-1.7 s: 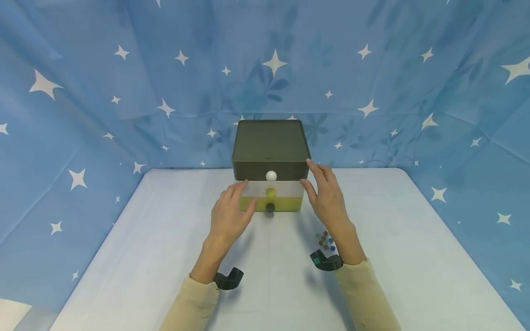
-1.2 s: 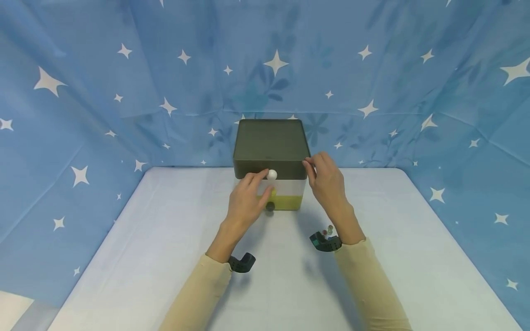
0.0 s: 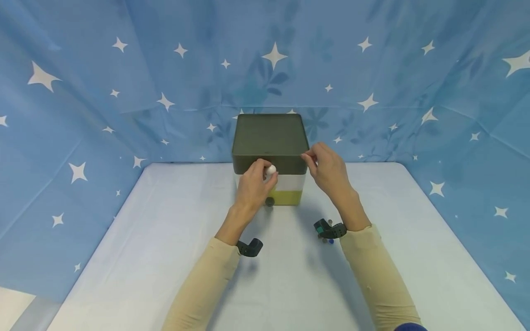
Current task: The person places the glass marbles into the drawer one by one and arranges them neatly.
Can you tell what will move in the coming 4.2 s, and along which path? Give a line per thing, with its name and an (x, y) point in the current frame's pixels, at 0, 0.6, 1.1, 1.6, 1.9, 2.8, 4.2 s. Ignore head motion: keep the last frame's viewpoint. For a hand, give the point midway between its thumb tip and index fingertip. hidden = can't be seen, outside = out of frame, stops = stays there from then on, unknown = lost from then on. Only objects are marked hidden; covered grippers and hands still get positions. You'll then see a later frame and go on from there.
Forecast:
dark green drawer with white knob: (270, 165) (270, 168) (271, 172) (271, 177) stops
left hand: (277, 171) (277, 177) (277, 184) (277, 190) (277, 193) (239, 176) (235, 175)

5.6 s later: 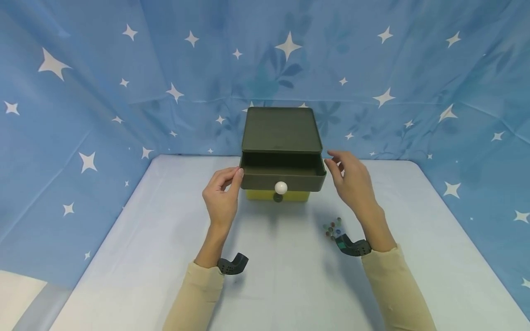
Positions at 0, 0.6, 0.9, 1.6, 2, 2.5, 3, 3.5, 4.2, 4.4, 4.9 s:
right hand: (332, 157) (339, 176) (339, 181) (335, 199) (333, 207) (330, 215) (328, 221) (328, 224) stops

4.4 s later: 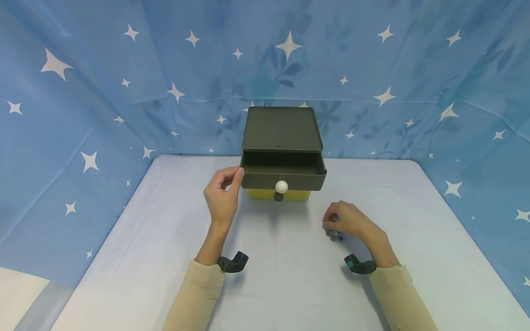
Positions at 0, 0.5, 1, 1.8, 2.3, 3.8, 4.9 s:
green glass marble: (324, 224) (324, 224) (324, 220) (327, 213) (329, 207) (331, 193) (333, 182)
right hand: (330, 224) (329, 225) (331, 220) (333, 214) (335, 208) (338, 193) (338, 184)

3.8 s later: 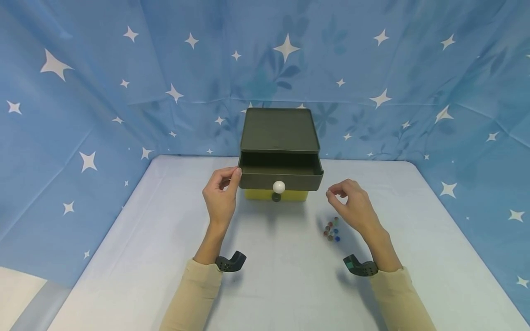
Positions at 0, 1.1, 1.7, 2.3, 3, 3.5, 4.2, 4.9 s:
green glass marble: (328, 193) (330, 182) (325, 172) (319, 172) (319, 171) (320, 171) hidden hidden
right hand: (335, 193) (335, 184) (330, 174) (326, 172) (326, 171) (326, 171) (332, 171) (336, 173)

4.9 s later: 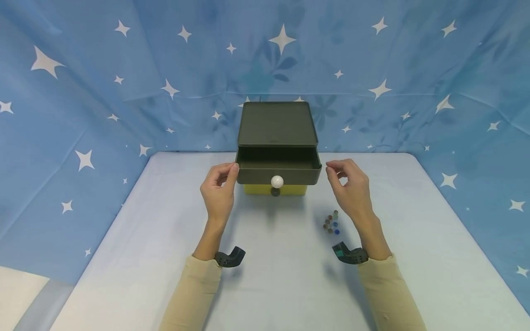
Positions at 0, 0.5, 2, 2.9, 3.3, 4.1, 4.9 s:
dark red glass marble: (330, 217) (330, 217) (330, 217) (330, 217) (330, 217) (327, 215) (327, 205)
right hand: (334, 167) (334, 171) (336, 192) (336, 208) (333, 215) (333, 218) (333, 208)

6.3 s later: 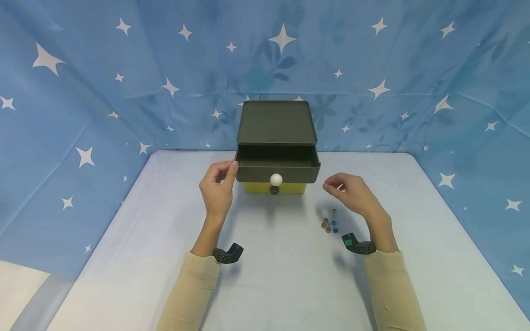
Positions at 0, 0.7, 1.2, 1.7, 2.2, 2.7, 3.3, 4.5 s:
dark red glass marble: (325, 185) (328, 167) (324, 161) (317, 163) (317, 164) hidden hidden hidden
right hand: (330, 187) (334, 168) (331, 162) (323, 163) (323, 164) (323, 164) (323, 164) (339, 165)

